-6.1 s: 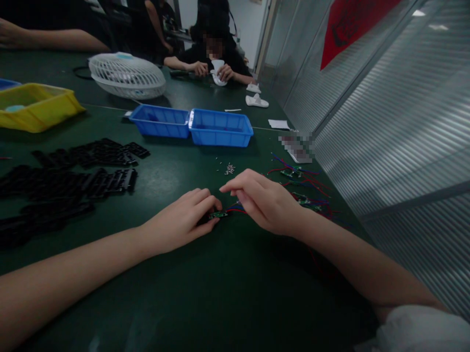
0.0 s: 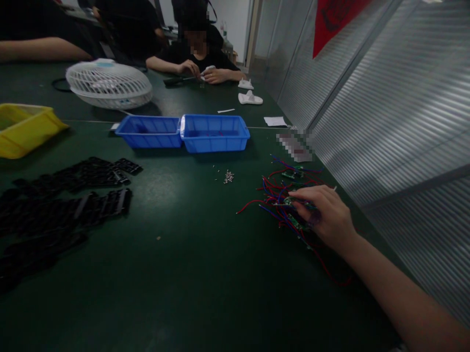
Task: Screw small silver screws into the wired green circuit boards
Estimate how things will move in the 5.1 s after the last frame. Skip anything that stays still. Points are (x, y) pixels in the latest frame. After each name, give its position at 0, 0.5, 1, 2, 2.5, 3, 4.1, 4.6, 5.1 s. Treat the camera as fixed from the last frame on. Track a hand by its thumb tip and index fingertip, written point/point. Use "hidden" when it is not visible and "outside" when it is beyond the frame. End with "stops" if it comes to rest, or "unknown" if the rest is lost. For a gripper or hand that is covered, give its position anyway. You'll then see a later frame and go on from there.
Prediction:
small screwdriver with clear purple handle: (322, 215) (317, 216) (290, 243) (235, 208) (230, 213) (229, 216) (228, 218) (228, 221) (230, 223)
green circuit board with red and blue wires: (288, 201) (291, 199) (260, 223) (211, 211) (211, 214) (208, 215) (208, 215) (208, 218) (210, 225)
black plastic holder: (127, 201) (127, 201) (126, 202) (195, 216) (197, 222) (196, 222) (196, 220) (199, 222) (199, 229)
right hand: (295, 205)/(292, 195) (297, 203)/(295, 194) (270, 231)/(268, 223) (226, 211)/(220, 207) (226, 215)/(219, 211) (223, 213)/(218, 214) (224, 213)/(216, 213) (222, 224)/(216, 214) (220, 225)/(215, 216)

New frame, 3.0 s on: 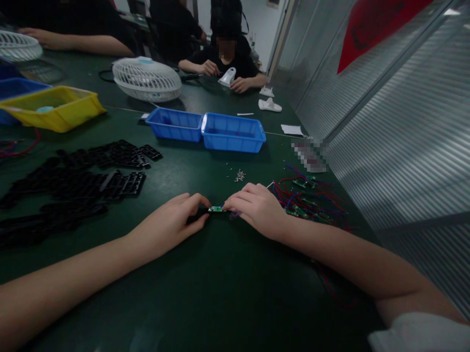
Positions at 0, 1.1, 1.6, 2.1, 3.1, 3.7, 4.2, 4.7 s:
small screwdriver with clear purple handle: (236, 213) (235, 215) (235, 218) (237, 220) (240, 239) (242, 240) (239, 232) (239, 226)
green circuit board with red and blue wires: (217, 208) (216, 209) (216, 212) (217, 218) (219, 229) (218, 231) (217, 224) (220, 219)
black plastic holder: (207, 211) (208, 210) (210, 212) (209, 218) (212, 230) (211, 230) (209, 221) (217, 219)
left hand: (208, 218)/(208, 210) (209, 217)/(208, 210) (209, 220)/(208, 215) (211, 225)/(207, 220) (212, 235)/(209, 233) (213, 236)/(208, 233) (213, 227)/(209, 226) (212, 228)/(215, 218)
right hand: (232, 209)/(227, 209) (233, 210)/(225, 208) (229, 220)/(224, 210) (227, 220)/(223, 211) (222, 234)/(221, 223) (223, 235)/(224, 226) (223, 230)/(222, 219) (225, 225)/(224, 217)

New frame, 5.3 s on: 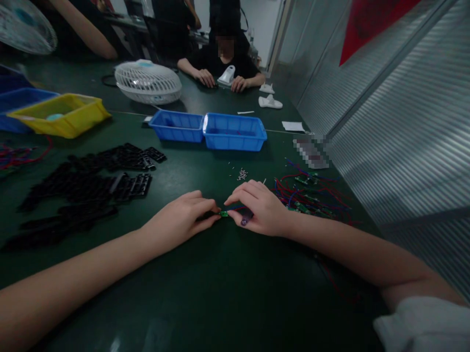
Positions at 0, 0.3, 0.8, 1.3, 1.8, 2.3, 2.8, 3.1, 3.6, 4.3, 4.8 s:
small screwdriver with clear purple handle: (246, 218) (254, 201) (257, 254) (258, 252) (259, 250) (257, 257) (257, 258) (257, 258) (257, 257) (268, 262) (276, 191)
green circuit board with red and blue wires: (224, 213) (228, 214) (237, 211) (237, 210) (237, 209) (231, 216) (232, 218) (233, 217) stops
black plastic holder: (219, 213) (224, 214) (232, 210) (232, 210) (233, 210) (229, 218) (230, 220) stops
left hand: (217, 219)/(216, 217) (221, 217)/(220, 216) (237, 201)/(233, 196) (234, 177)/(233, 176) (244, 176)/(243, 174) (228, 213)/(227, 211) (228, 216)/(226, 210) (228, 216)/(230, 212) (236, 228)/(245, 220) (228, 226)/(228, 222) (228, 226)/(230, 222)
right hand: (232, 214)/(228, 205) (242, 196)/(238, 190) (250, 248)/(240, 215) (250, 246)/(239, 214) (250, 246)/(239, 214) (248, 253)/(234, 226) (249, 254)/(236, 230) (249, 253)/(235, 230) (248, 254)/(238, 228) (250, 258)/(244, 241) (305, 153)/(282, 202)

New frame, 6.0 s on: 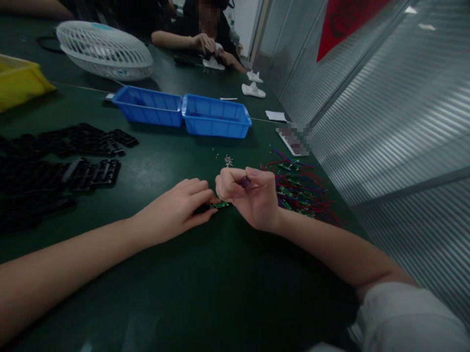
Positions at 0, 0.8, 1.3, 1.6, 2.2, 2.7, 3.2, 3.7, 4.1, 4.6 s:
right hand: (245, 162)/(240, 190) (248, 173)/(244, 171) (245, 162)/(253, 172) (252, 169)/(233, 165) (255, 170)/(250, 164) (247, 167)/(257, 176) (247, 175)/(237, 164) (253, 173)/(248, 168) (247, 167)/(257, 175) (248, 179)/(242, 170)

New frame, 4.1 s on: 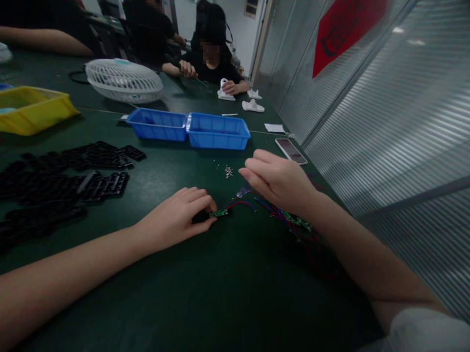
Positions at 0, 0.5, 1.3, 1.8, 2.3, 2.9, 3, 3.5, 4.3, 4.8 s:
small screwdriver with clear purple handle: (242, 193) (238, 192) (234, 193) (241, 188) (232, 180) (234, 183) (233, 184) (237, 186) (240, 192) (233, 184)
right hand: (240, 176)/(252, 184) (242, 187)/(236, 178) (238, 185)/(237, 181) (248, 175)/(234, 181) (246, 171)/(237, 170) (244, 173)/(240, 169) (244, 174)/(241, 170) (242, 175)/(244, 175) (246, 180)/(232, 182) (248, 179)/(240, 177)

